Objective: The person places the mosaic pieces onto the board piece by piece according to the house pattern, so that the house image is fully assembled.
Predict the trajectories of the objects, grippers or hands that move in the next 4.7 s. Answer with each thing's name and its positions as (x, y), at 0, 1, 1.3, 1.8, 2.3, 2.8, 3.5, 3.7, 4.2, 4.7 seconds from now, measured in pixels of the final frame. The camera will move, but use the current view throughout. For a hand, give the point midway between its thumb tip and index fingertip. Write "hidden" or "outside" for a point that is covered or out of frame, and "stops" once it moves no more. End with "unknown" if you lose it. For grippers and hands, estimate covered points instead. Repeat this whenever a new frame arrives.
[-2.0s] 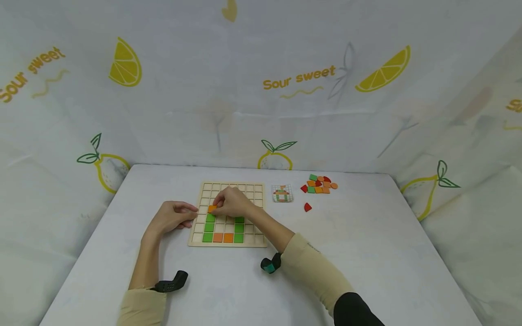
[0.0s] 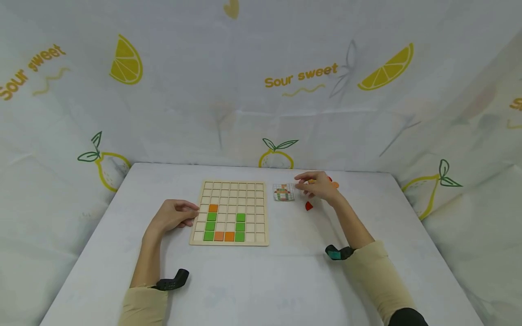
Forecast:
salmon square tile: hidden (327, 190) (327, 191) (326, 190) (311, 184) (281, 185) (242, 196) (232, 201) (223, 208) (223, 209)
right hand: (302, 183) (332, 191) (334, 191) (334, 193) (317, 187) (287, 188) (247, 199) (237, 203) (228, 211) (228, 211)

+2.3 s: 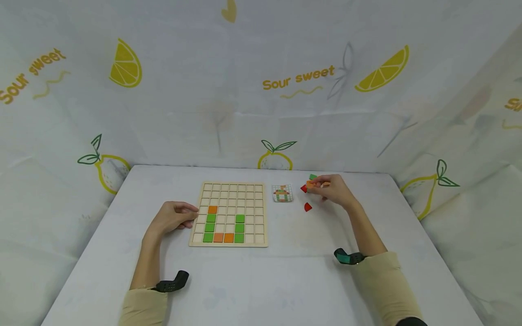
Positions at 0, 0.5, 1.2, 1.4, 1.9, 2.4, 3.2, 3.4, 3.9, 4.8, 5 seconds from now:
salmon square tile: (310, 185) (280, 186) (241, 197) (231, 202) (223, 209) stops
right hand: (316, 188) (285, 189) (246, 201) (236, 205) (227, 212) (228, 212) (230, 207) (235, 203) (263, 189) (326, 189) (325, 190)

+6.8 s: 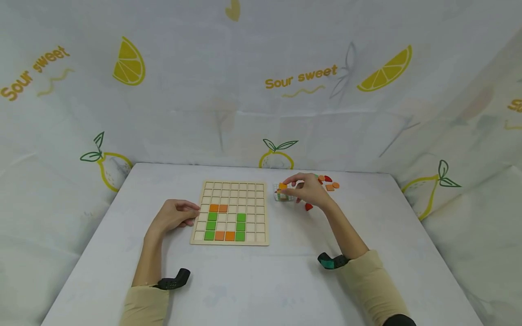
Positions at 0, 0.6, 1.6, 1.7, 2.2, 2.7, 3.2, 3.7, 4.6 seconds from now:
orange square tile: (283, 187) (250, 195) (232, 208) stops
right hand: (289, 190) (256, 199) (237, 211) (237, 210) (239, 209) (254, 196) (300, 182) (322, 183) (319, 184)

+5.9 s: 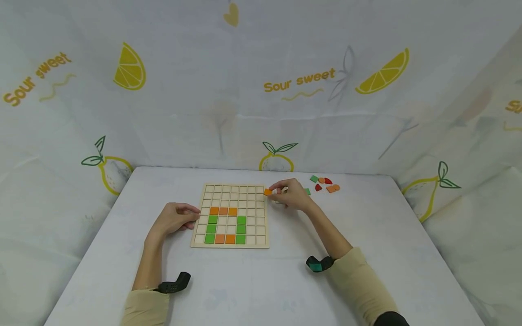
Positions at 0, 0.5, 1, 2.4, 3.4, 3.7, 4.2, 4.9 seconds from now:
orange square tile: (268, 192) (243, 208) stops
red quarter-circle tile: (302, 190) (302, 190) (302, 190) (299, 190) (299, 189) (293, 187) (269, 196) (250, 211)
right hand: (275, 195) (250, 211) (248, 214) (306, 190) (305, 192) (297, 190) (274, 200) (254, 214)

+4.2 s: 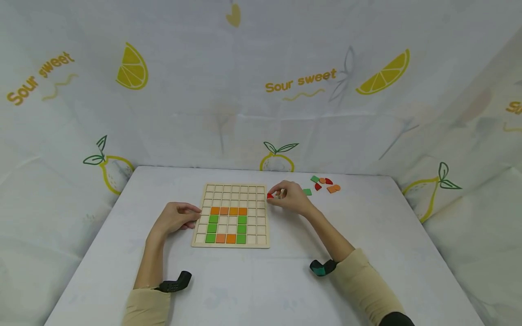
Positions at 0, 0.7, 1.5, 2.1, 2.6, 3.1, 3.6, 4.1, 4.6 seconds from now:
red quarter-circle tile: (270, 196) (251, 211) stops
red quarter-circle tile: (318, 187) (318, 187) (318, 187) (318, 187) (317, 186) (316, 185) (316, 186) (314, 185) (287, 183)
right hand: (275, 200) (255, 213) (256, 214) (277, 201) (319, 186) (322, 187) (321, 188) (320, 187) (291, 185)

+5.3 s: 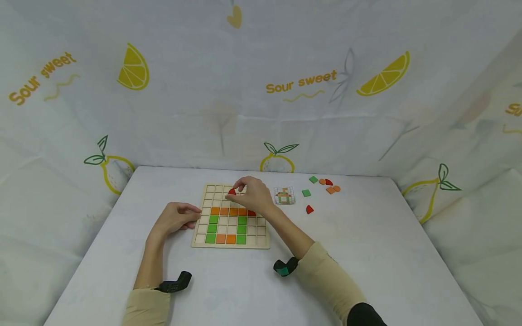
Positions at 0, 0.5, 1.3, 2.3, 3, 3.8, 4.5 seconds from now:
red quarter-circle tile: (232, 192) (213, 206) (206, 210) stops
right hand: (236, 195) (216, 209) (213, 211) (230, 198) (277, 179) (319, 190) (315, 210)

